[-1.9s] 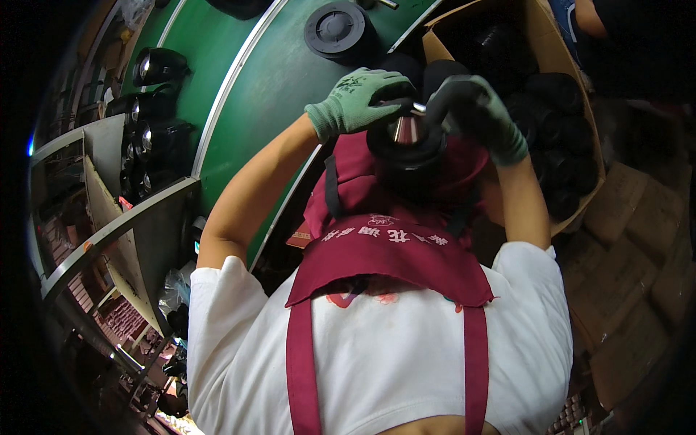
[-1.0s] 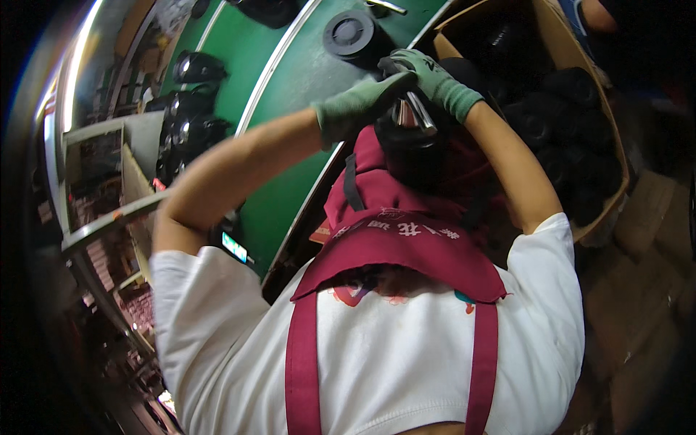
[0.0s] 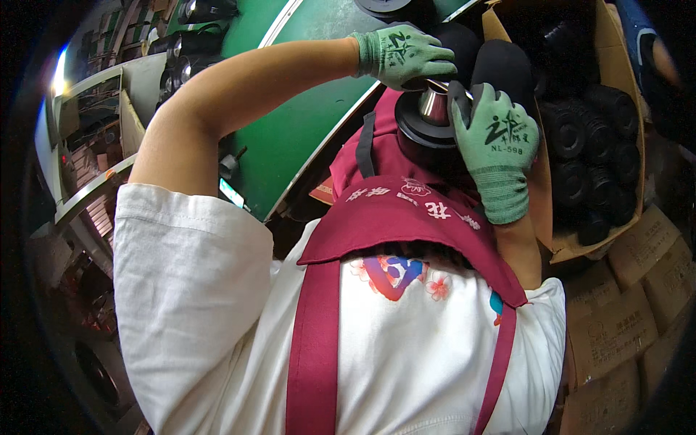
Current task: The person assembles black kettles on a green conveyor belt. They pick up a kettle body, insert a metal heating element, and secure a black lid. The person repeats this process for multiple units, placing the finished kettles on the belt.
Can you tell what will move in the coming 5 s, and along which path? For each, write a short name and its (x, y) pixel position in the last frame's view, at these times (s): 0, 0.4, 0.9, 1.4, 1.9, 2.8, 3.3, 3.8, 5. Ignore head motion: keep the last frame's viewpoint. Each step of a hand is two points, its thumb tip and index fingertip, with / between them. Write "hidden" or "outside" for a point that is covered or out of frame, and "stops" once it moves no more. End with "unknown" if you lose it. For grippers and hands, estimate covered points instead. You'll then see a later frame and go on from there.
black kettle: (431, 136) (464, 116) (314, 59) (316, 54) (262, 20) outside stops
black kettle: (209, 9) (209, 9) (209, 9) (209, 9) (209, 9) (230, 8) (294, 124) (362, 138) (339, 100)
metal T-handle wrench: (437, 96) (503, 20) outside outside stops
left hand: (421, 86)/(451, 68) (452, 154)/(467, 89) (300, 85)/(292, 58) (308, 62)/(305, 57) (283, 39)/(262, 21) (220, 19)/(211, 20) (246, 117)/(252, 71) (333, 149)/(335, 104) (328, 122)/(340, 97)
right hand: (454, 97)/(481, 98) (527, 46)/(533, 44) outside (352, 66)/(356, 36) outside outside (365, 145)/(337, 108) (450, 100)/(446, 104) (391, 114)/(400, 24)

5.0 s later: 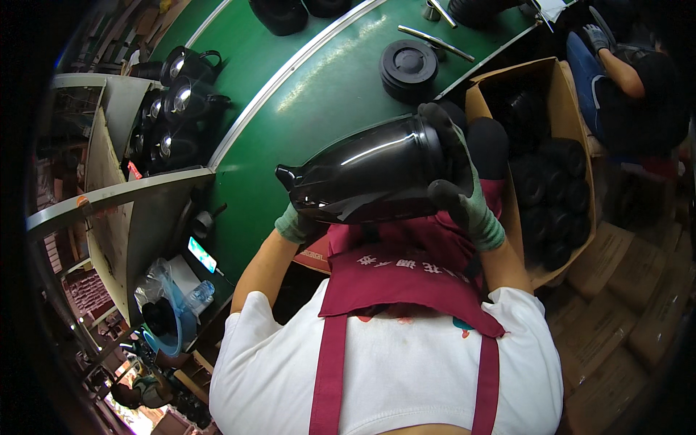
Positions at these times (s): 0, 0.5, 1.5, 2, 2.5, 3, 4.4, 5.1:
black kettle: (368, 172) (379, 177) (397, 191) (398, 180) (406, 173) (464, 193) (458, 178) (465, 191)
metal T-handle wrench: (436, 46) (436, 46) (436, 46) (436, 46) (436, 46) (436, 46) (460, 52) (468, 159)
left hand: (329, 187)/(337, 162) (338, 192)/(346, 166) (333, 171)/(352, 160) (349, 168)/(358, 132) (363, 168)/(368, 123) (453, 246)/(447, 206) (435, 190)/(434, 135) (465, 154)/(462, 138)
right hand: (430, 191)/(432, 111) (450, 200)/(448, 120) (461, 190)/(466, 122) (478, 147)/(468, 122) (444, 177)/(450, 140) (460, 178)/(471, 147) (465, 66)/(468, 55) (485, 175)/(482, 143)

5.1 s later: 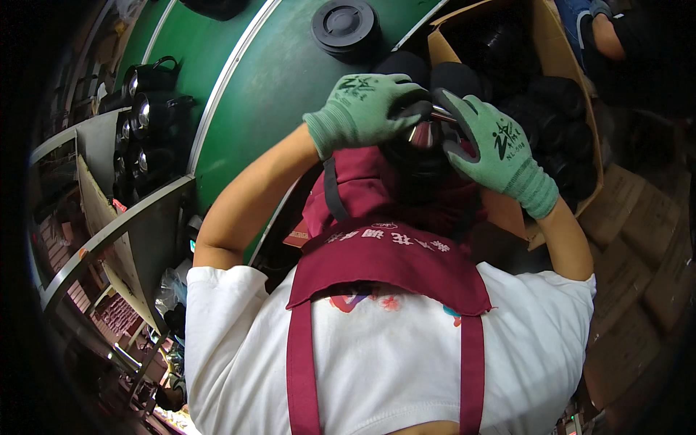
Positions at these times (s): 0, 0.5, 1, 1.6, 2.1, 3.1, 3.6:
black kettle: (419, 161) (419, 161) (419, 161) (419, 161) (419, 161) (293, 158) (254, 87)
metal T-handle wrench: (428, 120) (410, 131) (401, 120) (397, 124) (394, 126) (367, 1) (367, 1)
left hand: (422, 115)/(420, 95) (440, 76)/(455, 62) (393, 70)/(373, 57) (405, 122)/(386, 115) (372, 125)/(394, 99) (302, 178)/(278, 131) (254, 116)/(219, 106)
right hand: (452, 136)/(444, 98) (354, 223)/(361, 202) (397, 82)/(395, 52) (364, 62)/(368, 70) (408, 116)/(430, 119) (406, 21)/(422, 2) (290, 95)/(294, 77)

